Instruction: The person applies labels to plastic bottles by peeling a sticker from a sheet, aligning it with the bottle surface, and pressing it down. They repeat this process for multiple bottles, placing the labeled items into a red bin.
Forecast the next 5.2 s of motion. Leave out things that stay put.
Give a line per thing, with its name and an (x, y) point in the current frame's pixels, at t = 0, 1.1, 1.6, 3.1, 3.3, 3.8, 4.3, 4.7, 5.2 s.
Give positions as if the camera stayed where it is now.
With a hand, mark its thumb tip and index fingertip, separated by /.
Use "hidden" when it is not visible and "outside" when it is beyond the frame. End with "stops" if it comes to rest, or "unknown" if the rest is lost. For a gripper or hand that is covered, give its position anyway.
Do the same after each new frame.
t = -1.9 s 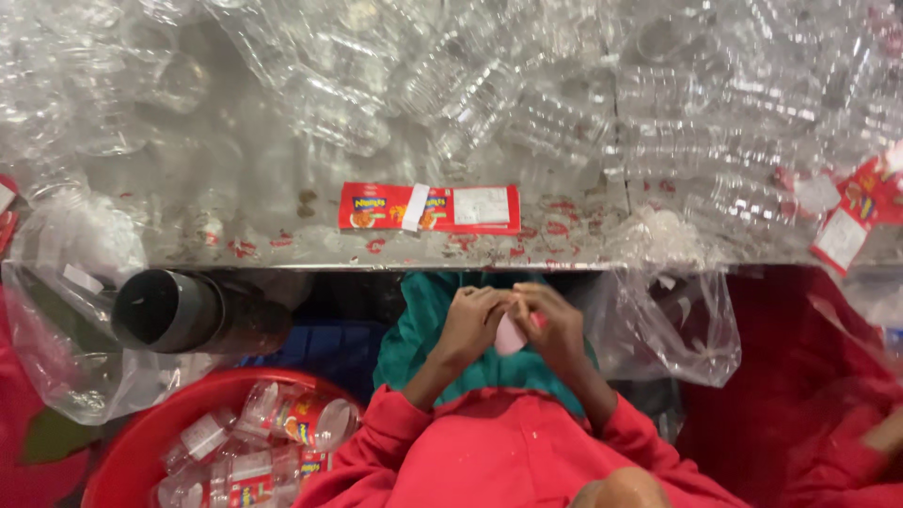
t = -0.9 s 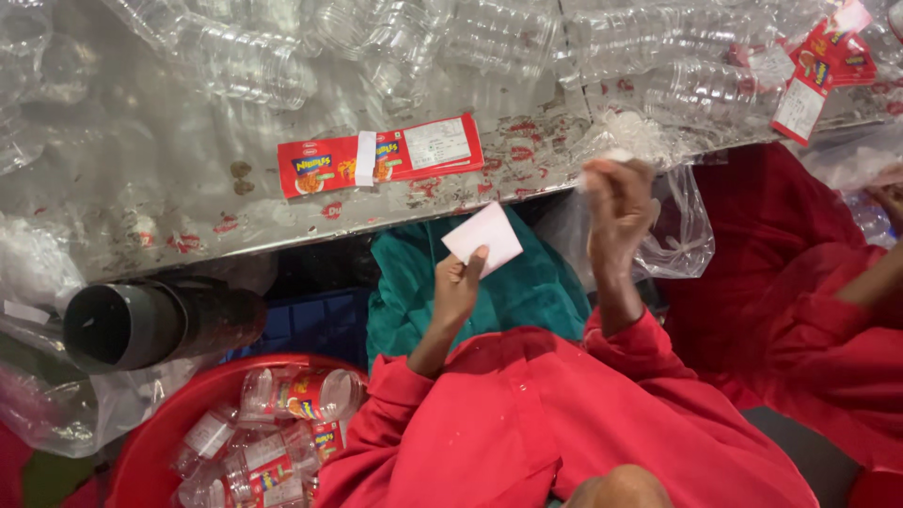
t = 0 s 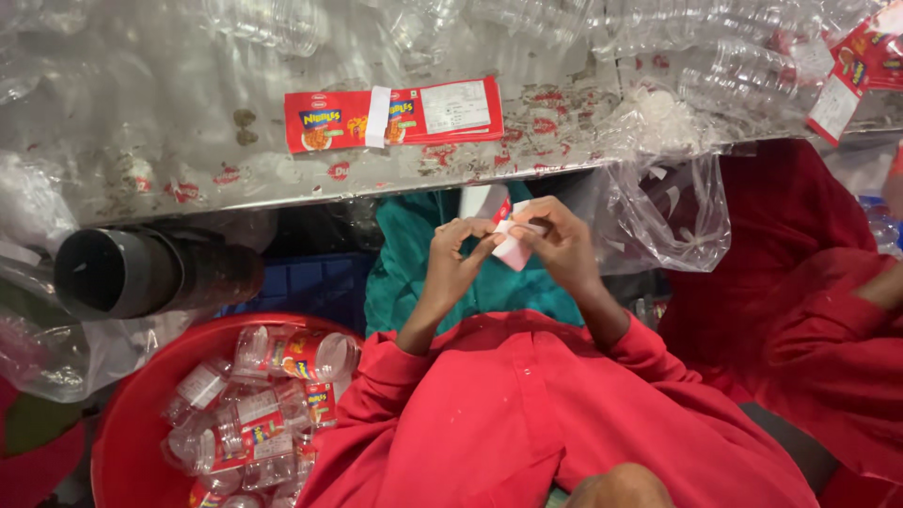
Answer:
red Nibbles label: (499, 229) (507, 228) (534, 196) (483, 288) (474, 297) (444, 230) (446, 206) (455, 235) (178, 149)
clear plastic jar: (533, 14) (533, 14) (533, 14) (463, 284) (468, 287) (474, 255) (446, 204) (443, 235) (136, 146)
left hand: (502, 239)/(493, 233) (490, 235)/(498, 230) (493, 84)/(486, 60) (449, 292)/(431, 288) (448, 297)/(423, 276) (413, 237)/(439, 222) (429, 232)/(424, 236) (433, 252)/(419, 246) (182, 123)/(155, 115)
right hand: (514, 233)/(518, 221) (702, 201)/(720, 180) (556, 207)/(552, 197) (511, 267)/(516, 258) (496, 267)/(495, 249) (501, 258)/(480, 209) (468, 250)/(510, 218) (472, 245)/(483, 230) (497, 247)/(499, 230)

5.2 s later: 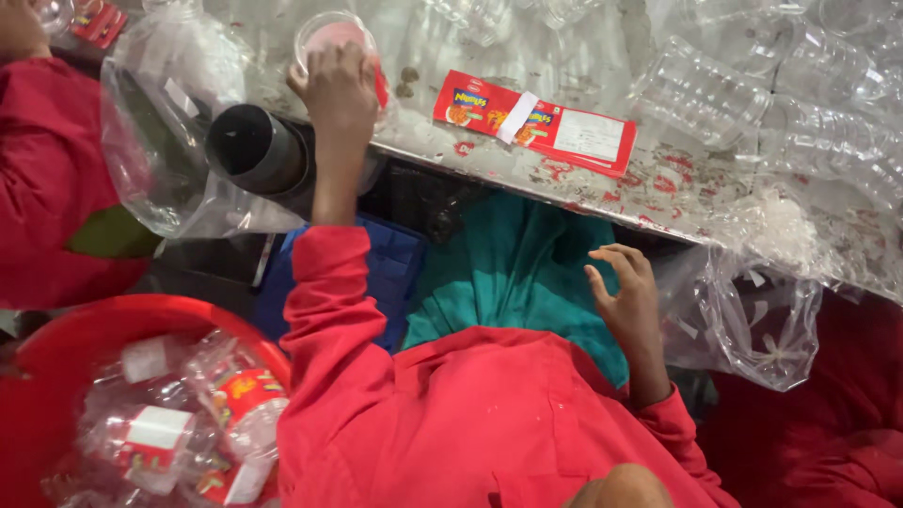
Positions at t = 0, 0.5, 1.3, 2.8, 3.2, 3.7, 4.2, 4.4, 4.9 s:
red Nibbles label: hidden (516, 126) (658, 244) (505, 229) (560, 252) (573, 253) (585, 244) (587, 247) (681, 267)
left hand: (374, 60)/(357, 47) (589, 186)/(622, 123) (641, 272)/(660, 265) (459, 170)/(467, 161) (578, 270)/(583, 257) (577, 267)/(582, 263) (584, 258)/(587, 254) (585, 263)/(591, 263) (689, 131)/(749, 88)
right hand: (588, 268)/(597, 253) (573, 281)/(580, 267) (553, 206)/(585, 172) (540, 288)/(543, 277) (594, 279)/(598, 269) (592, 272)/(600, 262) (745, 274)/(752, 273) (727, 291)/(728, 276) (701, 288)/(690, 281)

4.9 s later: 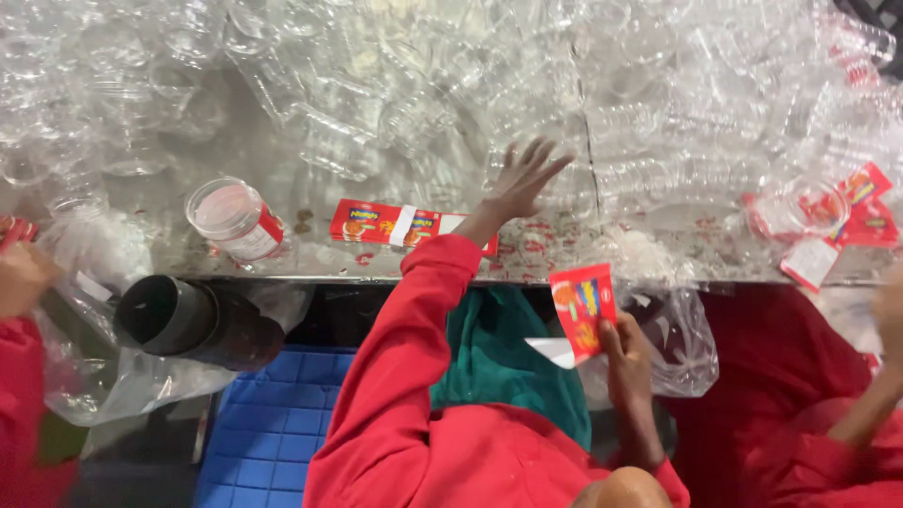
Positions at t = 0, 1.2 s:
red Nibbles label: (581, 313) (499, 391)
clear plastic jar: (536, 175) (470, 379)
left hand: (548, 201)/(572, 161) (463, 390)/(454, 386)
right hand: (606, 325)/(598, 321) (522, 379)/(527, 368)

